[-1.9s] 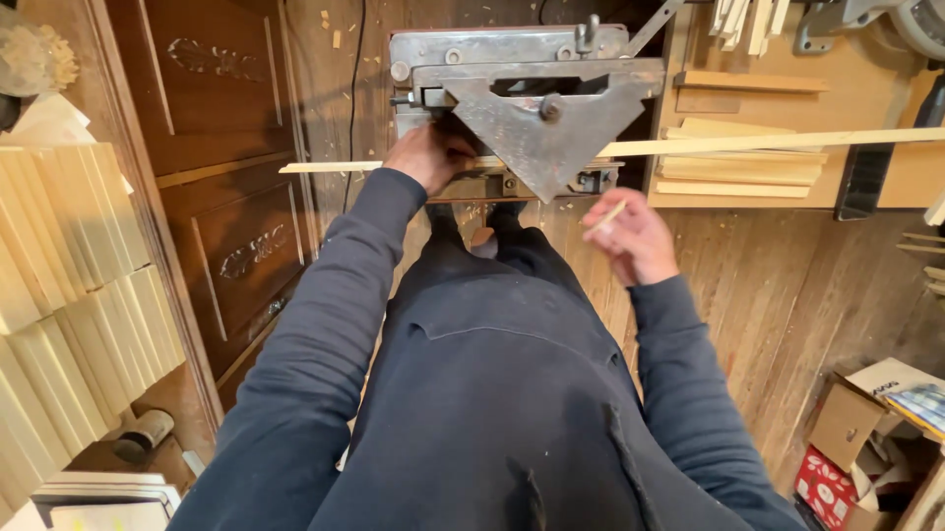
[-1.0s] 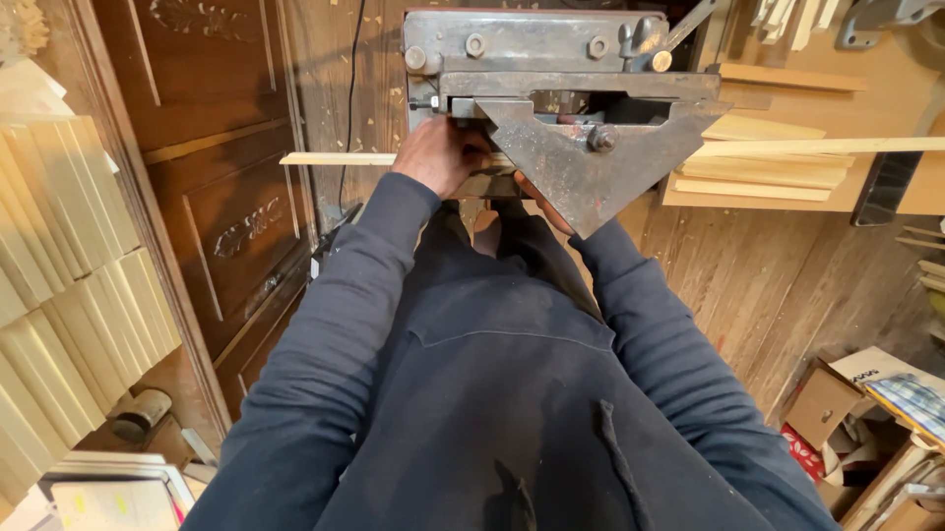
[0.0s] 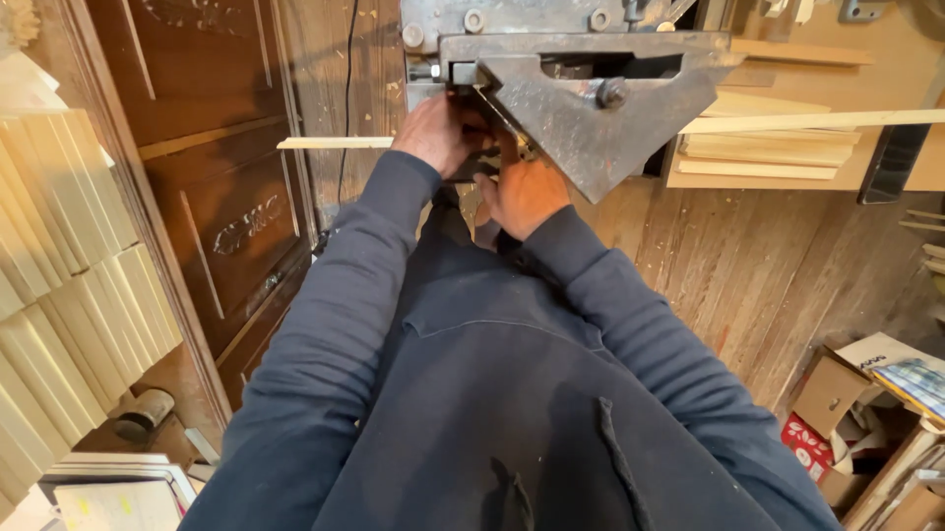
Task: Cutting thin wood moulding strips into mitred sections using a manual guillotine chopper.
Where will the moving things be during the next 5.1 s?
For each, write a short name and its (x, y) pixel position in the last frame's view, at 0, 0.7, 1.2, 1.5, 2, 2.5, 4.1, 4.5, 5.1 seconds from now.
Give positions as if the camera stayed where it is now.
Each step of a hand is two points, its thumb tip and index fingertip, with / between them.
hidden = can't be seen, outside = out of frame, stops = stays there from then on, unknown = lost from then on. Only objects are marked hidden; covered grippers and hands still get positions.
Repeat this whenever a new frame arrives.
long wood moulding strip: (760, 122) (731, 160) (639, 180) (611, 193) (624, 200) (681, 175) (756, 128) (759, 120) (781, 94)
short mitred wood strip: (384, 142) (406, 142) (389, 142) (385, 141) (386, 139) (405, 135) (399, 134) (391, 139) (396, 124)
small pencil: (490, 152) (497, 168) (490, 170) (481, 173) (476, 172) (492, 171) hidden hidden hidden
left hand: (483, 140)/(487, 128) (450, 157)/(438, 141) (274, 152)/(253, 127) (297, 144)/(285, 131) (297, 140)/(287, 129) (206, 166)/(214, 165) unknown
right hand: (481, 178)/(511, 124) (490, 181)/(510, 130) (487, 184)/(505, 131) (482, 187)/(494, 135) (480, 188)/(490, 135) (493, 187)/(507, 136) (498, 182)/(512, 154) (491, 181)/(512, 125) (490, 174)/(515, 114)

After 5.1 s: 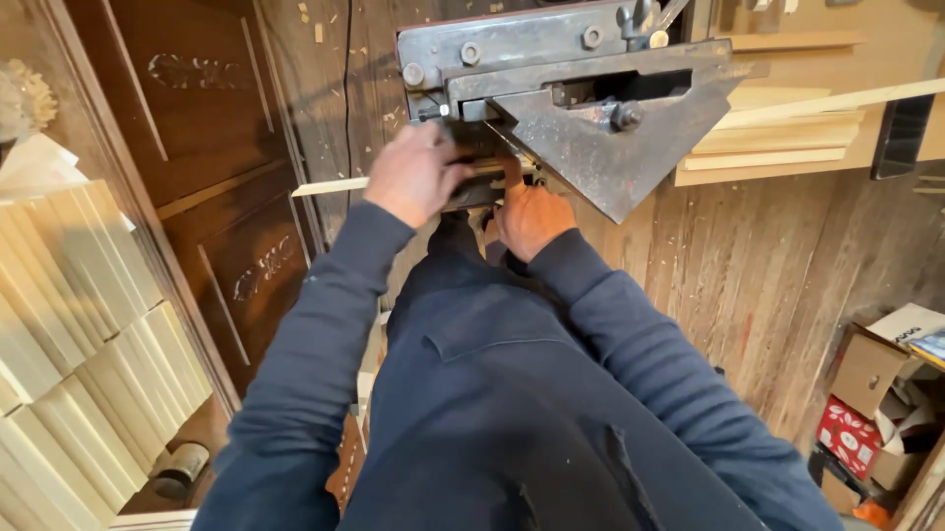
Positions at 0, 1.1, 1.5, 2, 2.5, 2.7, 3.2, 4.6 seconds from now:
short mitred wood strip: (406, 177) (401, 174) (401, 178) (399, 178) (399, 175) (399, 175) (398, 176) (442, 173)
left hand: (465, 170)/(462, 150) (484, 164)/(480, 153) (481, 167)/(482, 156) (463, 168)/(460, 160) (466, 169)/(466, 163) (465, 168)/(466, 164) (465, 171)/(460, 162) (434, 173)/(412, 184)
right hand: (500, 209)/(518, 149) (490, 206)/(503, 164) (485, 206)/(506, 154) (484, 209)/(505, 152) (484, 209)/(505, 149) (484, 209)/(505, 148) (483, 212)/(505, 153) (486, 209)/(499, 156)

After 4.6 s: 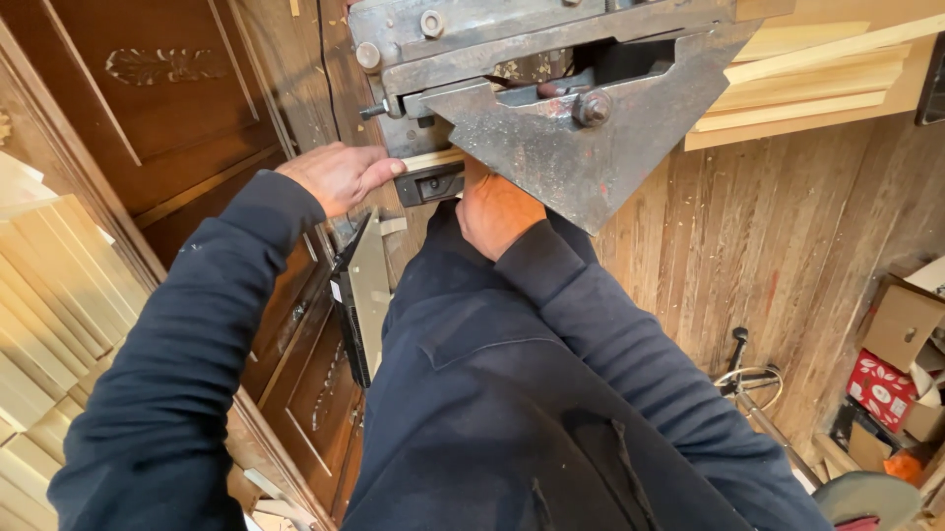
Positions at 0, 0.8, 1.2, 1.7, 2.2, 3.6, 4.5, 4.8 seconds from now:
long wood moulding strip: (812, 56) (757, 68) (732, 73) (732, 73) (743, 73) (744, 77) (731, 77) (761, 64)
short mitred wood strip: (411, 164) (407, 154) (407, 158) (411, 160) (400, 165) (396, 168) (394, 174) (322, 186)
short mitred wood strip: hidden hidden hidden hidden hidden hidden (394, 178) (327, 191)
left hand: (400, 166)/(382, 177) (394, 158)/(370, 175) (394, 160)/(372, 177) (396, 163)/(383, 176) (380, 169)/(356, 184) (381, 170)/(363, 181) (380, 172)/(376, 175) (277, 205)/(281, 242)
right hand: (463, 200)/(472, 140) (433, 191)/(477, 129) (432, 194)/(474, 131) (438, 195)/(477, 133) (443, 196)/(481, 134) (449, 196)/(479, 136) (447, 191)/(482, 142) (452, 185)/(479, 135)

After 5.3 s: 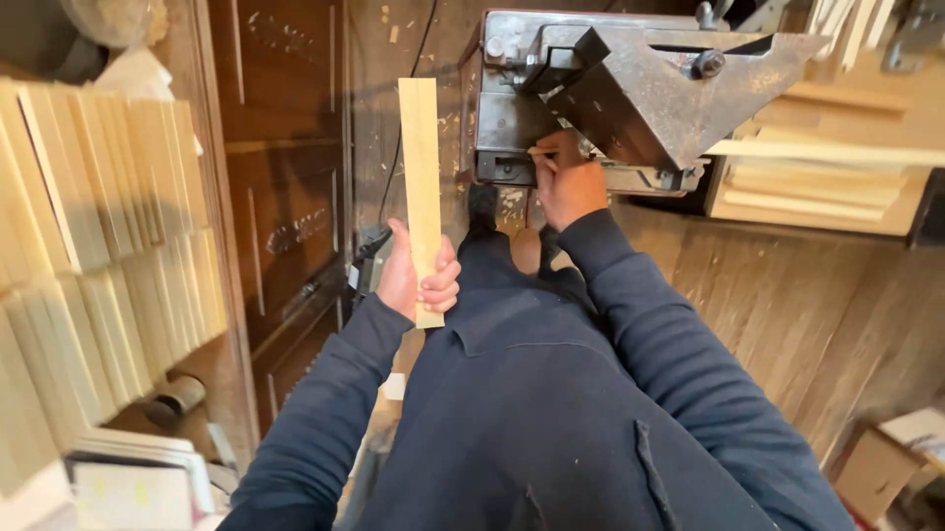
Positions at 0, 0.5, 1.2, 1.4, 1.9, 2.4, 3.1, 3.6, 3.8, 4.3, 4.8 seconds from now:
short mitred wood strip: (412, 204) (555, 226) (641, 250) (641, 244) (640, 245) (646, 242) (722, 208) (743, 249) (722, 261) (689, 270) (706, 289)
short mitred wood strip: (431, 204) (550, 205) (626, 231) (625, 229) (617, 232) (619, 230) (690, 193) (703, 246) (681, 257) (652, 267) (811, 250)
small pencil: (543, 150) (617, 287) hidden hidden hidden hidden hidden (716, 282) (716, 288) (799, 296) (875, 303)
left hand: (386, 217)/(436, 266) (521, 244)/(559, 292) (618, 295)/(627, 287) (614, 296)/(625, 281) (616, 291)/(625, 277) (621, 288)/(630, 275) (705, 238)/(712, 230) (677, 289)/(686, 253) (648, 287)/(651, 277) (627, 301)/(633, 282) (609, 292)/(626, 283)
right hand: (536, 161)/(543, 146) (614, 266)/(612, 267) (631, 261)/(624, 271) (639, 249)/(625, 247) (646, 242)/(628, 238) (652, 240)/(633, 232) (761, 180)/(731, 175) (751, 239)/(719, 225) (746, 255)/(711, 225) (701, 266)/(680, 248) (923, 269)/(900, 262)

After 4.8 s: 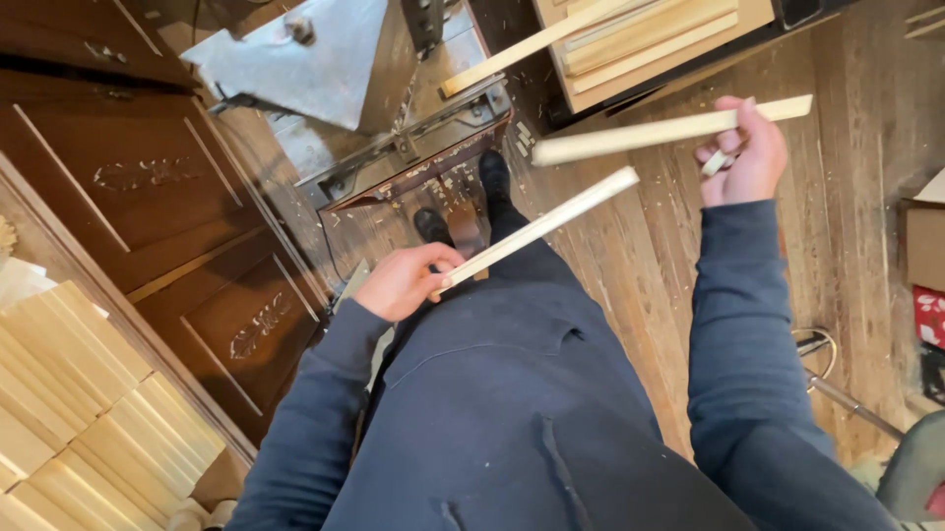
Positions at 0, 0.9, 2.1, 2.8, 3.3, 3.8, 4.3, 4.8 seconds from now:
long wood moulding strip: (598, 12) (598, 12) outside outside outside outside outside outside
short mitred wood strip: (534, 232) (589, 153) (537, 159) (495, 78) (476, 75) (466, 83) (458, 81) (452, 81)
short mitred wood strip: (672, 130) (632, 71) stops
left hand: (443, 278)/(458, 262) (512, 228)/(518, 218) (448, 205)/(452, 160) (423, 144)/(417, 119) (417, 139)/(414, 129) (416, 141)/(413, 132) (412, 139)/(415, 136) (408, 148)/(407, 137)
right hand: (739, 108)/(716, 111) (718, 11)/(703, 16) (549, 80)/(530, 71) (472, 96)/(478, 95) (477, 97)/(478, 93) (477, 102)/(459, 86) (462, 98)/(456, 92) (449, 106)/(471, 107)

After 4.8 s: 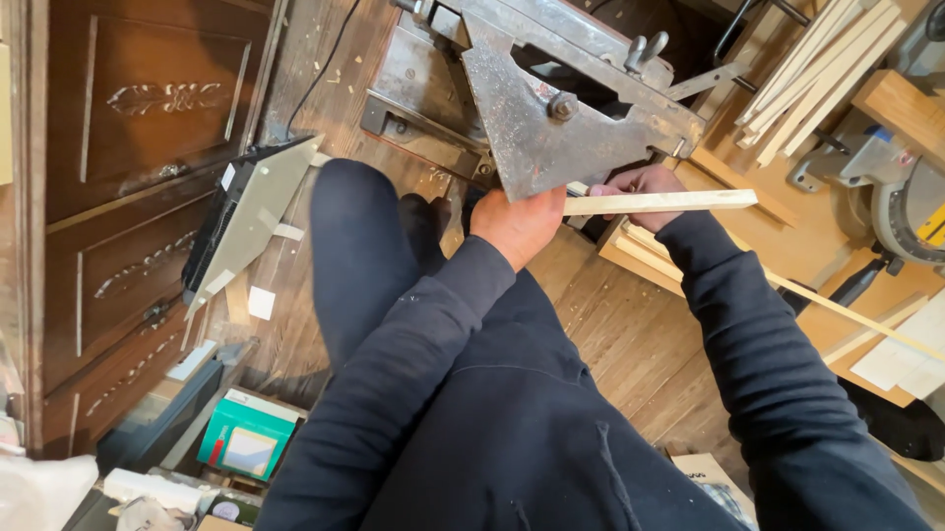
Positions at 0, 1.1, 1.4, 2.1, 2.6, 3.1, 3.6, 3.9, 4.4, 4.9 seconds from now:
long wood moulding strip: (834, 307) (835, 303) (849, 319) (874, 325) (849, 401) (748, 452) (725, 390) (732, 328) (734, 295) (732, 286)
short mitred wood strip: (638, 202) (647, 197) (637, 204) (610, 362) (553, 357) (473, 331) (424, 190) outside outside (402, 67)
left hand: (548, 194)/(556, 185) (549, 195)/(551, 187) (547, 198)/(547, 186) (525, 293)/(551, 271) (473, 287)/(486, 270) (409, 270)/(413, 251) (350, 203)/(354, 199) (273, 83)/(268, 73) (312, 38)/(302, 19) (309, 70)/(315, 57)
right hand: (594, 191)/(600, 206) (598, 187)/(602, 199) (599, 192)/(600, 201) (617, 224)/(636, 211) (585, 306)/(606, 286) (486, 295)/(501, 290) (507, 291)/(527, 274) (602, 264)/(610, 250) (597, 225)/(607, 220) (604, 221)/(615, 212)

